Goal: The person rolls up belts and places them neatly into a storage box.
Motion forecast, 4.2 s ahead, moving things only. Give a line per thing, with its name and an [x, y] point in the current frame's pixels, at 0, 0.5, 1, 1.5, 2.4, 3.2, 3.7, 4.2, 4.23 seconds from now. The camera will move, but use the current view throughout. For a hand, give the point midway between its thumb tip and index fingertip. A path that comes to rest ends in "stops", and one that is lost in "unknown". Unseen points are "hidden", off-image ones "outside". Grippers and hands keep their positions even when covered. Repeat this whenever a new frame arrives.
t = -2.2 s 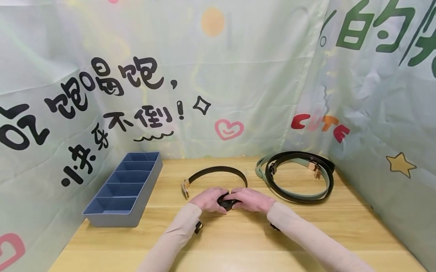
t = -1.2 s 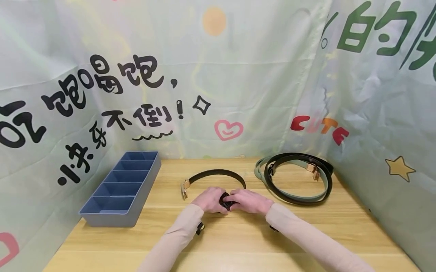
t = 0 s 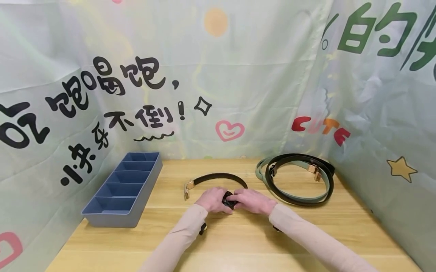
left hand: [234, 207] [234, 208] [233, 208] [232, 211] [232, 208] [233, 205] [211, 183] [226, 199] [227, 200]

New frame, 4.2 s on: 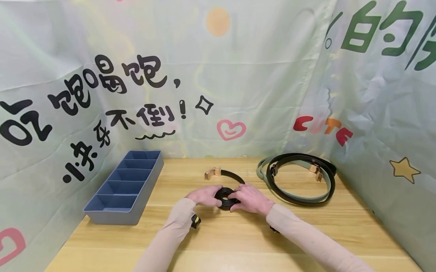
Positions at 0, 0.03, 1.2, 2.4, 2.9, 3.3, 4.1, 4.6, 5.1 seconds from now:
left hand: [227, 198] [228, 199] [234, 206] [234, 203] [230, 198] [231, 191] [235, 197] [234, 193] [234, 192]

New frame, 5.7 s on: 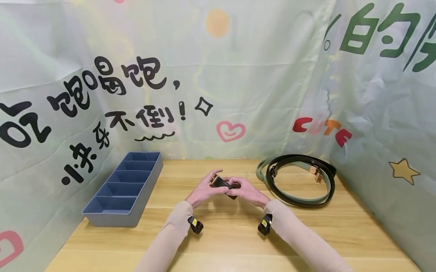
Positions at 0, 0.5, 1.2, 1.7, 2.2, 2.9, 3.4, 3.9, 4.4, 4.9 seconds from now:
black belt with gold buckle: [224, 186] [218, 184] [200, 183] [187, 183] [171, 179] [139, 169] [134, 174] [141, 176] stops
blue divided storage box: [125, 189] [125, 189] [125, 189] [125, 189] [125, 189] [125, 189] [125, 189] [134, 189] [138, 188] [137, 188]
left hand: [229, 179] [220, 176] [205, 178] [194, 177] [176, 175] [141, 161] [135, 165] [138, 175] [136, 175] [134, 171]
right hand: [231, 193] [220, 190] [203, 189] [192, 192] [185, 202] [158, 209] [137, 213] [143, 216] stops

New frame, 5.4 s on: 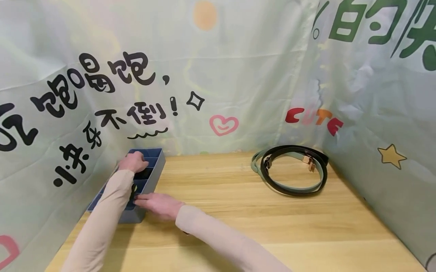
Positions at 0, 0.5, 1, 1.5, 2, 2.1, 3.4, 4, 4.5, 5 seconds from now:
black belt with dark metal buckle: [294, 170] [294, 170] [294, 170] [294, 170] [294, 170] [295, 170] [299, 167] [306, 150] [274, 151] [232, 162]
left hand: [147, 165] [179, 175] [195, 177] [215, 187] [224, 189] [225, 190] [224, 190] [224, 191] [224, 183] [205, 169]
right hand: [142, 208] [185, 202] [212, 194] [250, 170] [262, 162] [262, 163] [272, 161] [277, 144] [251, 151] [215, 176]

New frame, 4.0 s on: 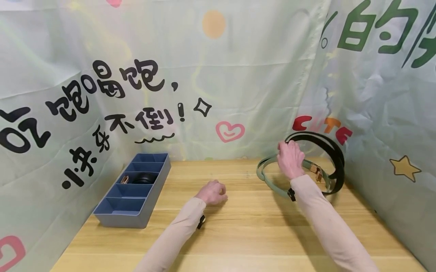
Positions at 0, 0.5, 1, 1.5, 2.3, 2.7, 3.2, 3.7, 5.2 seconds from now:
black belt with dark metal buckle: [315, 159] [281, 159] [238, 169] [230, 178] [225, 179] [223, 181] [220, 180] [218, 181] [223, 181]
left hand: [229, 198] [229, 190] [210, 175] [210, 176] [204, 173] [203, 178] [194, 183] [195, 183] [196, 196]
right hand: [285, 151] [257, 158] [220, 183] [214, 200] [220, 198] [238, 182] [229, 189] [236, 185] [235, 201]

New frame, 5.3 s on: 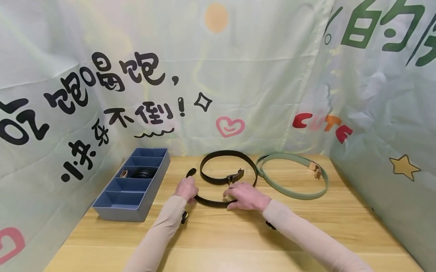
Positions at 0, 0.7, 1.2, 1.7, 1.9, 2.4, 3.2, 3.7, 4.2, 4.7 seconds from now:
left hand: [196, 192] [198, 189] [201, 192] [215, 197] [219, 197] [224, 205] [226, 200] [222, 202] [227, 197] [225, 194]
right hand: [230, 203] [226, 211] [229, 198] [227, 209] [224, 213] [231, 214] [229, 209] [230, 211] [227, 209] [224, 206]

